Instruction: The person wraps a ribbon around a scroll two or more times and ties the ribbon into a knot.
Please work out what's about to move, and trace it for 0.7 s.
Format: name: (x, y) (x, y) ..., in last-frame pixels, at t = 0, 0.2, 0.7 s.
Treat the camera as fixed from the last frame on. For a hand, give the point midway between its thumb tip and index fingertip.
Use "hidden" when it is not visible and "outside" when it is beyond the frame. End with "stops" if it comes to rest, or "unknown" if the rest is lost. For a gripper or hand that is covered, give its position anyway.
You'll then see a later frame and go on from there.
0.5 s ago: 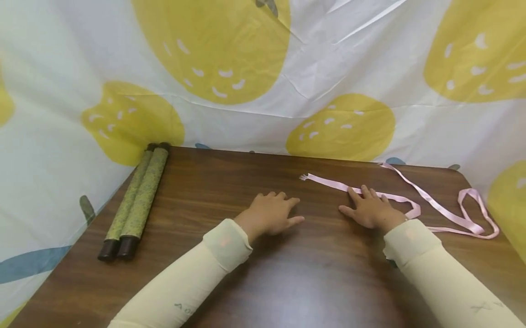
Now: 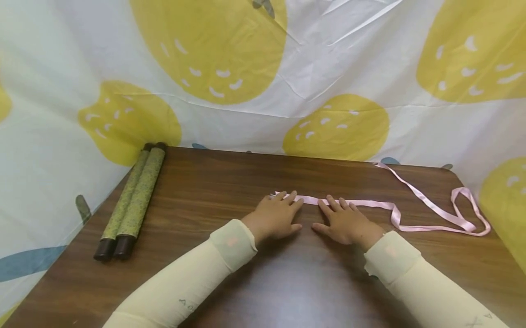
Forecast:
pink satin ribbon: (436, 228) (431, 229) (416, 228)
left hand: (296, 210) (290, 216) (265, 220)

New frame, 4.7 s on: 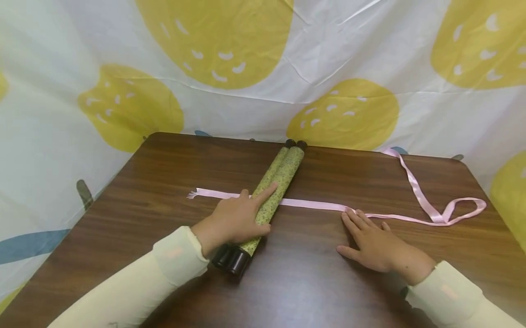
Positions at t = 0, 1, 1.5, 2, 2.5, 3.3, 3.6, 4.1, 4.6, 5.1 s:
green patterned scroll with black ends: hidden (292, 212) (290, 213) (290, 213) (301, 216) (313, 221) (314, 220) stops
pink satin ribbon: (393, 217) (393, 217) (393, 217) (393, 217) (387, 216) (360, 220) (349, 220) (346, 219) (349, 221) (343, 220)

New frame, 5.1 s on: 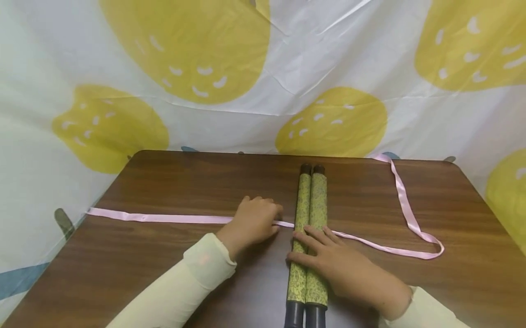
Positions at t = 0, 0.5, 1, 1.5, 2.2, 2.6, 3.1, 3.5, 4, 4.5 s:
green patterned scroll with black ends: (310, 235) (303, 236) (300, 240) stops
pink satin ribbon: (337, 233) (331, 235) (327, 237) (326, 241) (325, 241) (325, 241) (325, 241) (303, 218) (325, 243) (326, 241)
left hand: (274, 218) (267, 223) (271, 225) (280, 217) (294, 214) (294, 214) (293, 214) (293, 219) stops
right hand: (301, 252) (296, 257) (293, 262) (290, 271) (291, 270) (291, 270) (290, 270) (306, 253) (344, 244) (352, 239)

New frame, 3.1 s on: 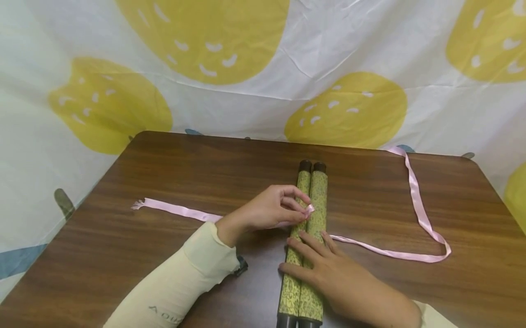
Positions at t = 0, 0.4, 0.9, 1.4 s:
pink satin ribbon: (334, 238) (311, 212) (333, 238) (334, 237)
right hand: (296, 265) (314, 249) (352, 241) (363, 237)

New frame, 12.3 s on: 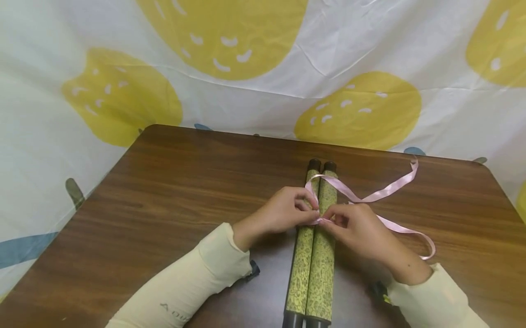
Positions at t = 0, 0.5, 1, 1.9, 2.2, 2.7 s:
left hand: (310, 210) (310, 222) (306, 227) (305, 225) (307, 222) (305, 209)

